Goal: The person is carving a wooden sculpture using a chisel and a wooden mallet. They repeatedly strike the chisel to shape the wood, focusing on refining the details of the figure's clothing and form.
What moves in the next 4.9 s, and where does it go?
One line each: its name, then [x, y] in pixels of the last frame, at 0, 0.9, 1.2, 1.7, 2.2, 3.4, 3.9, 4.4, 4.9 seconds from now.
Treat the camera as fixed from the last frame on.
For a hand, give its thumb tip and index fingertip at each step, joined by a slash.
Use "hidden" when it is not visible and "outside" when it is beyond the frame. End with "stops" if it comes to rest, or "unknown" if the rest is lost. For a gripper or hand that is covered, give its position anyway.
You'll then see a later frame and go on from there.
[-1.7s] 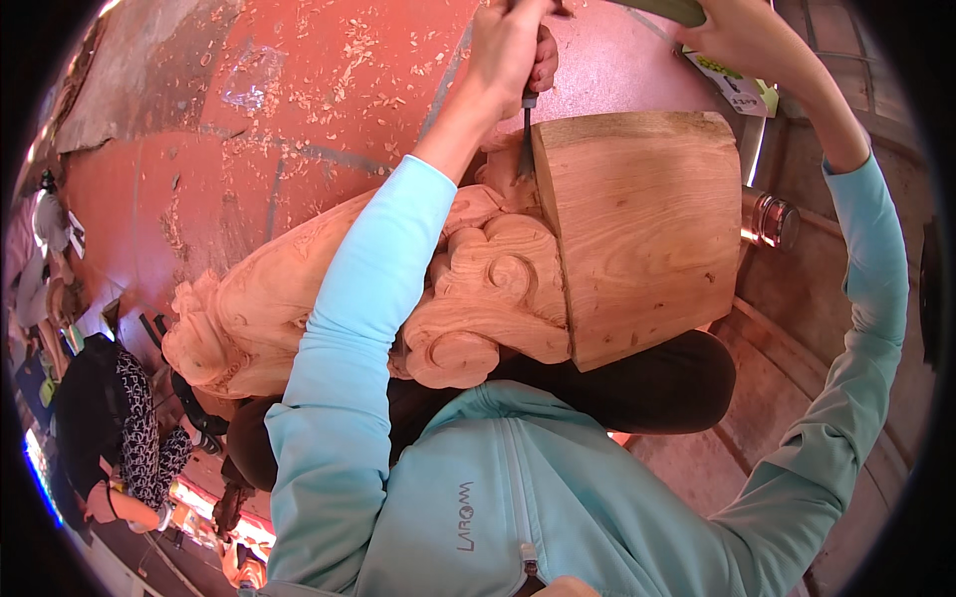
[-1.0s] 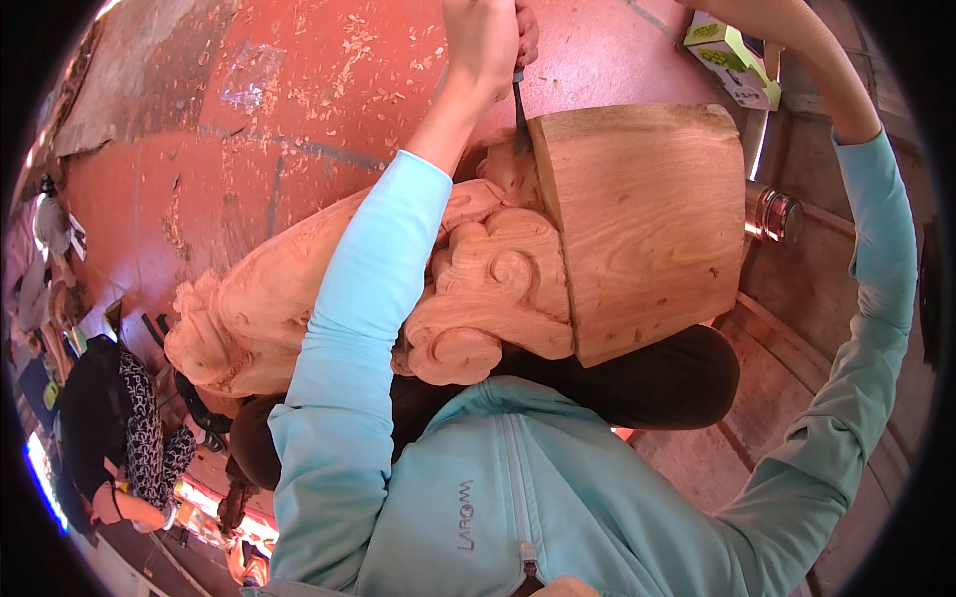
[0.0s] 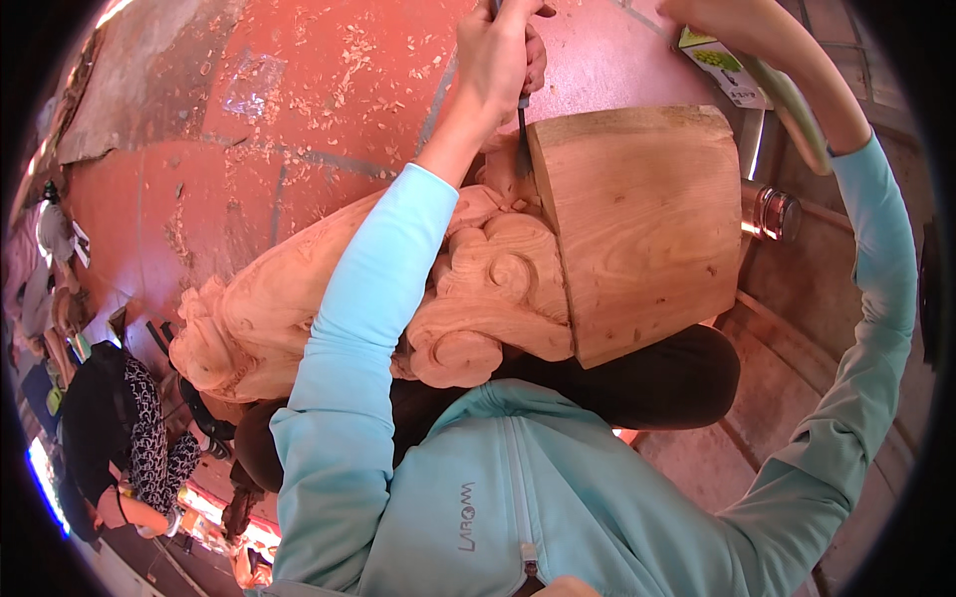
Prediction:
dark-handled metal chisel: [523, 100] [526, 105] [518, 102] [518, 106] [508, 106] [513, 117] [516, 119] [496, 106] [503, 115]
long greenish wooden mallet: [765, 78] [688, 0] [692, 5] [680, 4] [668, 4] [671, 9] [759, 78] [770, 87] [677, 9]
left hand: outside/[541, 19] [536, 1]/[547, 31] outside/[532, 15] outside/[533, 24] [505, 1]/[519, 19] [514, 14]/[531, 35] [525, 12]/[538, 36] outside/[504, 19] [502, 9]/[509, 35]
right hand: [688, 6]/outside [689, 8]/outside [679, 17]/outside outside [682, 7]/outside [677, 33]/outside [676, 2]/outside outside [691, 20]/outside

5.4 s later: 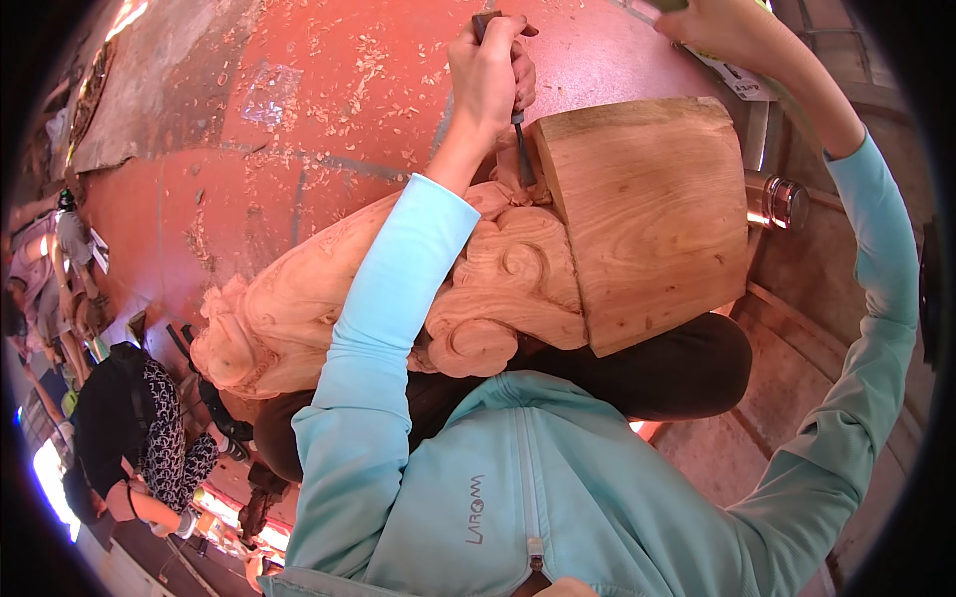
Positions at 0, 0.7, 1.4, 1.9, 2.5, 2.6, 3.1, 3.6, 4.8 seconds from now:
long greenish wooden mallet: [672, 4] [758, 64] outside [760, 67] [784, 93] [779, 87] [731, 47] [678, 13] [680, 13]
left hand: [514, 18]/[532, 40] [485, 9]/[502, 24] [513, 16]/[529, 34] [507, 10]/[523, 28] unknown
right hand: [688, 26]/outside outside [684, 9]/outside outside [683, 1]/outside [690, 12]/outside [710, 17]/outside [703, 32]/outside [687, 30]/outside

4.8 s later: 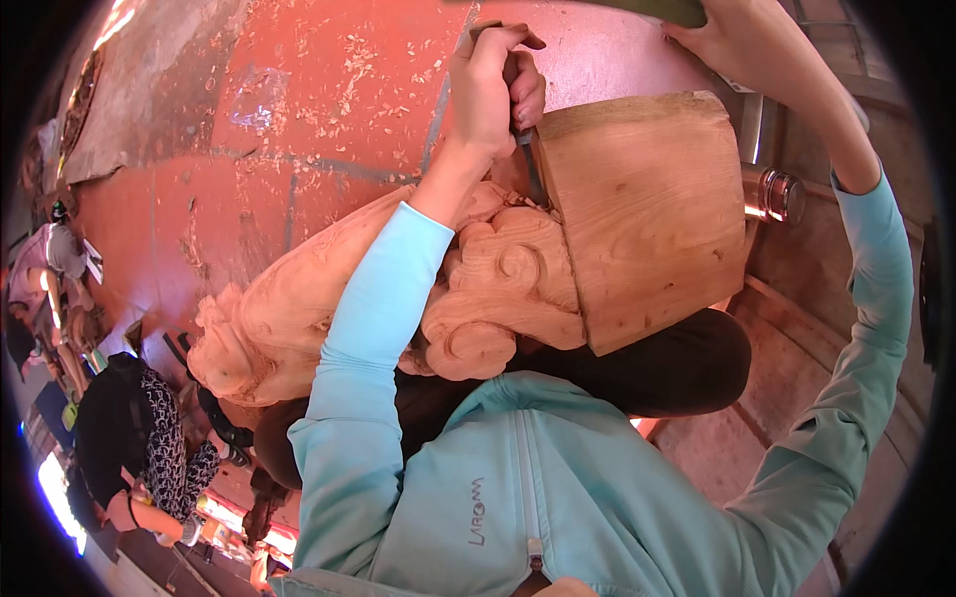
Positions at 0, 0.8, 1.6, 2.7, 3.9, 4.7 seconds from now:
dark-handled metal chisel: [523, 134] [507, 114] [520, 123] [521, 128] [523, 146] [486, 120]
long greenish wooden mallet: [683, 12] [716, 26] [673, 5] [672, 12] [684, 28] [696, 177]
left hand: [514, 26]/[542, 51] [491, 10]/[502, 30] [518, 20]/[530, 39] [517, 26]/[533, 48] [512, 47]/[531, 68] [521, 155]/[492, 87]
right hand: [690, 30]/outside [685, 48]/outside [682, 3]/outside [697, 17]/outside [706, 34]/outside [681, 214]/[694, 161]

